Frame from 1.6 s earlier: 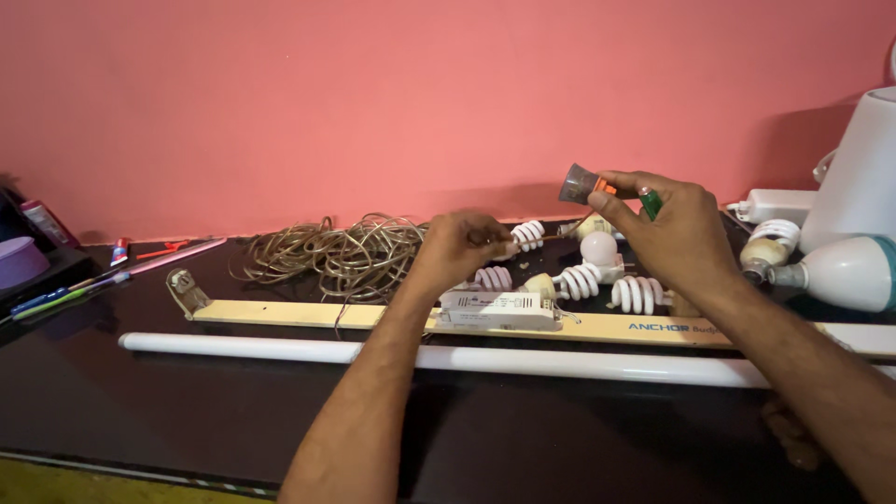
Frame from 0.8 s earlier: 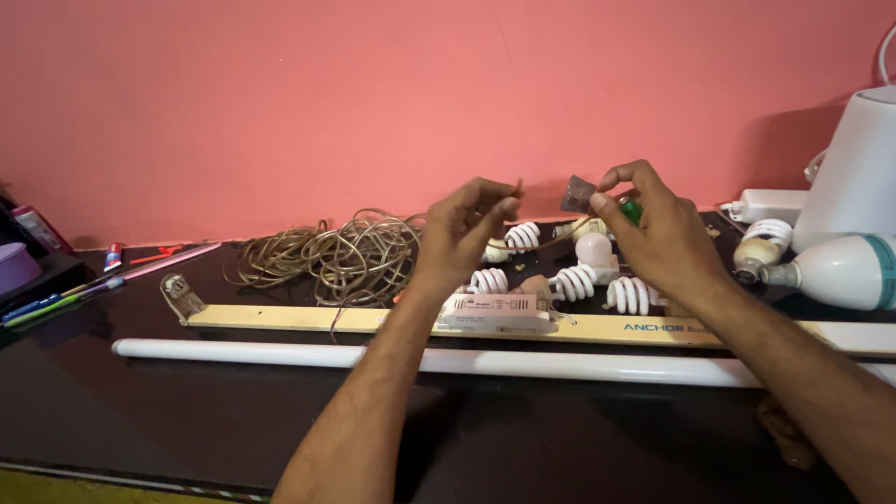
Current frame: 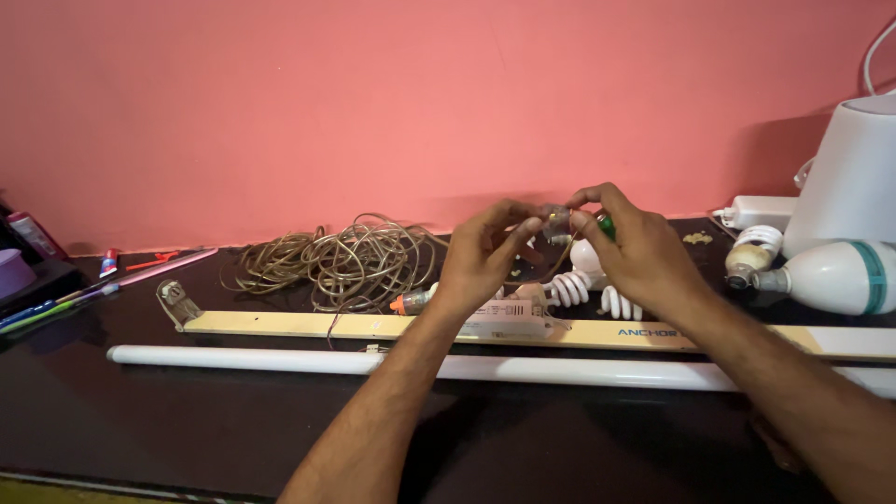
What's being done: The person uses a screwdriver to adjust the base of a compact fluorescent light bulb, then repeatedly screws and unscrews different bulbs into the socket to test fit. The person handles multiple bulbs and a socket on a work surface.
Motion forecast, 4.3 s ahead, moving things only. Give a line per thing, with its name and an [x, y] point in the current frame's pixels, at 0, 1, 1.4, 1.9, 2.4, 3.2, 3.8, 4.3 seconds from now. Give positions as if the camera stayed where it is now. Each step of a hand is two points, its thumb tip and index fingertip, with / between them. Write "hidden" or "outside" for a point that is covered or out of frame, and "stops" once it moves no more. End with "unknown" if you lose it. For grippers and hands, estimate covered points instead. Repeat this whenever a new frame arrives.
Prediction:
green screwdriver: [605, 224] [601, 227] [603, 230] [609, 221] [585, 237] [606, 234] [637, 210] [614, 229]
left hand: [537, 225]/[542, 216] [550, 241]/[550, 227] [548, 238]/[548, 230] [552, 243]/[551, 229] [549, 243]/[550, 231] [537, 240]/[545, 229] [540, 235]/[541, 226] [545, 230]/[556, 222]
right hand: [573, 218]/[578, 202] [567, 224]/[571, 207] [569, 227]/[566, 208] [566, 228]/[579, 238] [577, 231]/[584, 224] [562, 242]/[575, 225] [583, 198]/[593, 187] [560, 240]/[569, 202]

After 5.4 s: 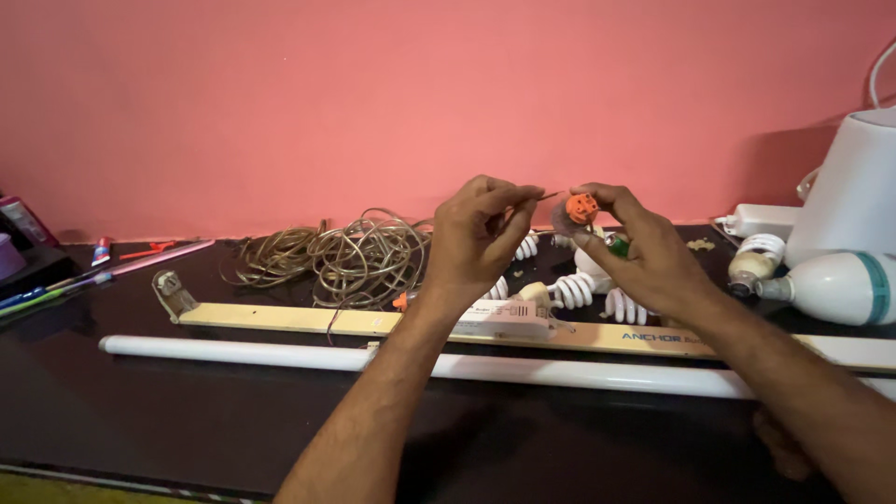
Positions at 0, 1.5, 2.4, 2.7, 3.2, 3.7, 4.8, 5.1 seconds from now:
grey and orange bulb socket: [577, 211] [578, 218] [574, 218] [572, 216] [561, 228] [559, 229] stops
green screwdriver: [617, 244] [619, 246] [613, 247] [611, 245] [607, 253] [601, 250] [681, 164] [643, 187]
left hand: [529, 208]/[536, 192] [559, 232]/[553, 218] [554, 226]/[546, 220] [554, 213]/[552, 204] [540, 225]/[538, 226] [536, 223]/[540, 227] stops
right hand: [579, 237]/[582, 191] [579, 243]/[572, 196] [571, 240]/[567, 194] [569, 241]/[570, 191] [559, 256]/[563, 202] [560, 261]/[569, 216] [688, 155]/[704, 124] [668, 181]/[690, 146]

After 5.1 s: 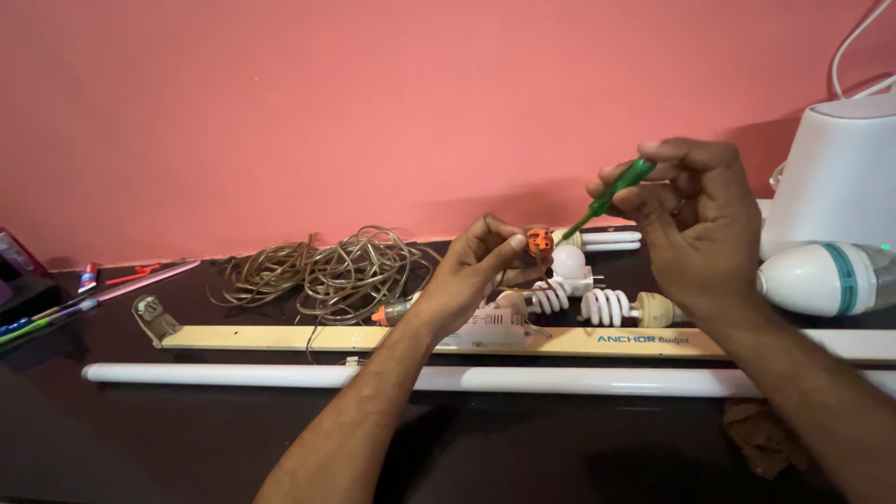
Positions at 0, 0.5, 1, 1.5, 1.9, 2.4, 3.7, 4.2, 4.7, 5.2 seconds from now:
green screwdriver: [608, 195] [602, 204] [600, 206] [599, 208] [597, 209] [590, 212] [591, 203] [587, 206] stops
right hand: [630, 188]/[648, 154] [625, 200]/[647, 169] [630, 199]/[646, 171] [625, 204]/[647, 173] [617, 211]/[641, 183] [612, 214]/[634, 190] [611, 202]/[643, 179] [610, 207]/[643, 188] [604, 208]/[640, 188] [599, 214]/[633, 193]

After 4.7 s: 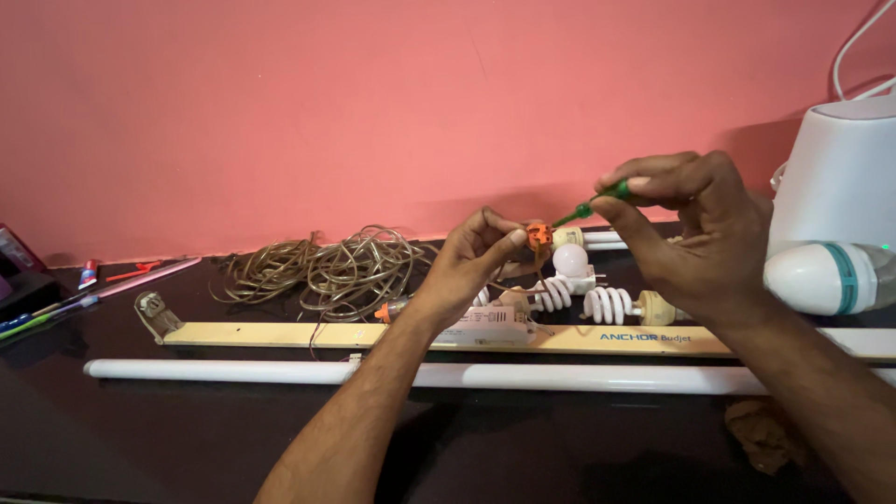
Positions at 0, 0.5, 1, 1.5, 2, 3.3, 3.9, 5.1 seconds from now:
grey and orange bulb socket: [538, 235] [535, 234] [537, 239] [529, 234] [534, 235] [512, 255] [496, 251] [493, 266]
green screwdriver: [589, 206] [585, 206] [581, 208] [633, 206] [600, 244] [594, 253] [578, 212] [537, 266]
left hand: [518, 234]/[521, 236] [514, 232]/[518, 234] [517, 237]/[519, 238] [522, 242]/[522, 211] [533, 258]/[522, 227] [541, 274]/[507, 235] [521, 259]/[500, 245] [515, 280]/[505, 270]
right hand: [607, 205]/[644, 184] [602, 211]/[637, 190] [592, 208]/[624, 189] [602, 204]/[607, 180] [547, 257]/[551, 231] [543, 274]/[557, 236] [601, 218]/[587, 213] [545, 285]/[558, 261]

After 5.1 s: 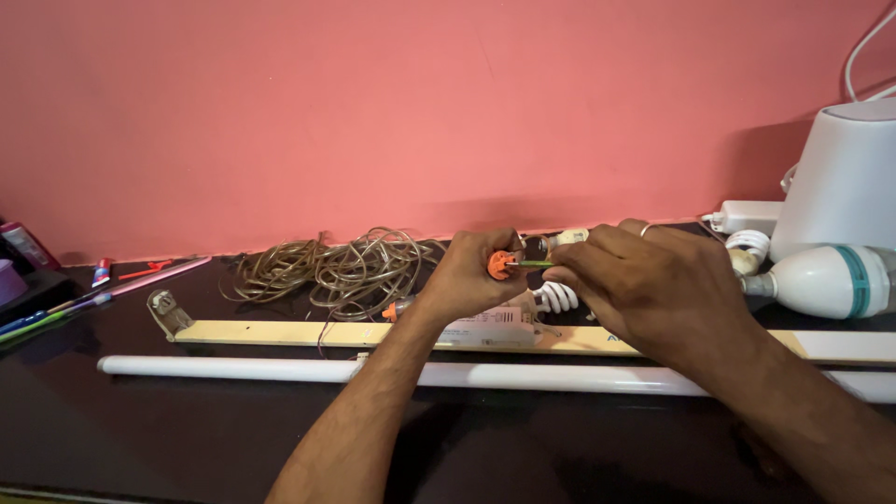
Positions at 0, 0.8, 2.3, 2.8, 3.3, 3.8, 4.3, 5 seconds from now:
grey and orange bulb socket: [501, 265] [505, 274] [506, 252] [501, 238] [517, 243] [533, 248] [517, 247] [497, 222]
green screwdriver: [546, 265] [532, 273] [543, 257] [636, 188] [653, 230] [645, 272] [624, 195] [600, 187]
left hand: [523, 279]/[513, 269] [517, 291]/[523, 265] [518, 263]/[509, 240] [505, 258]/[498, 225] [527, 260]/[514, 237] [543, 269]/[534, 222] [543, 270]/[534, 228] [519, 233]/[511, 200]
right hand: [555, 284]/[567, 261] [588, 291]/[542, 264] [553, 256]/[566, 266] [649, 199]/[646, 205] [651, 245]/[665, 239] [656, 279]/[661, 271] [641, 197]/[640, 200] [620, 194]/[607, 186]

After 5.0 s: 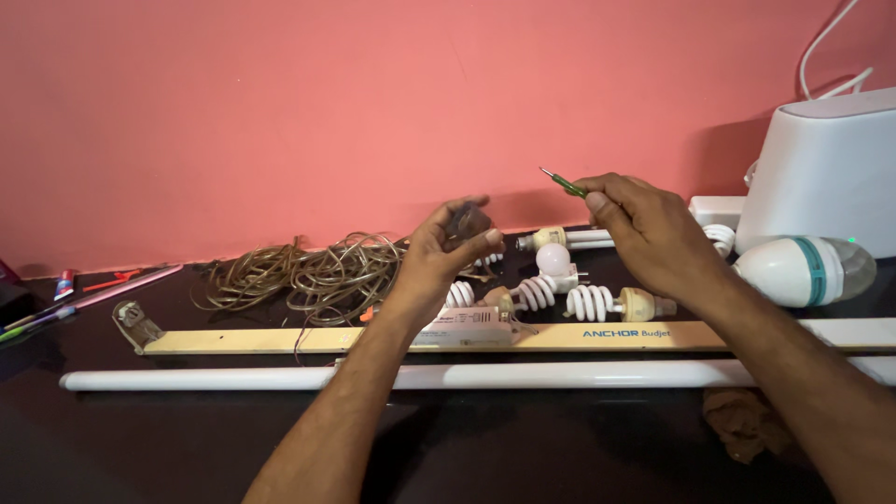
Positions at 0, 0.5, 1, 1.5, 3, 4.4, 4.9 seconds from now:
grey and orange bulb socket: [472, 224] [486, 248] [492, 273] [497, 271] [497, 270] [490, 265] [490, 267]
green screwdriver: [571, 188] [547, 235] [540, 271] [532, 267] [522, 266] [519, 255] [525, 262]
left hand: [493, 235]/[486, 201] [517, 258]/[501, 241] [535, 274]/[509, 267] [528, 282]/[512, 262] [531, 278]/[514, 262] [522, 274]/[502, 264] [534, 277]/[508, 267]
right hand: [591, 195]/[578, 187] [598, 239]/[576, 220] [577, 285]/[540, 270] [561, 289]/[532, 259] [554, 287]/[528, 258] [562, 281]/[537, 255] [576, 278]/[544, 262]

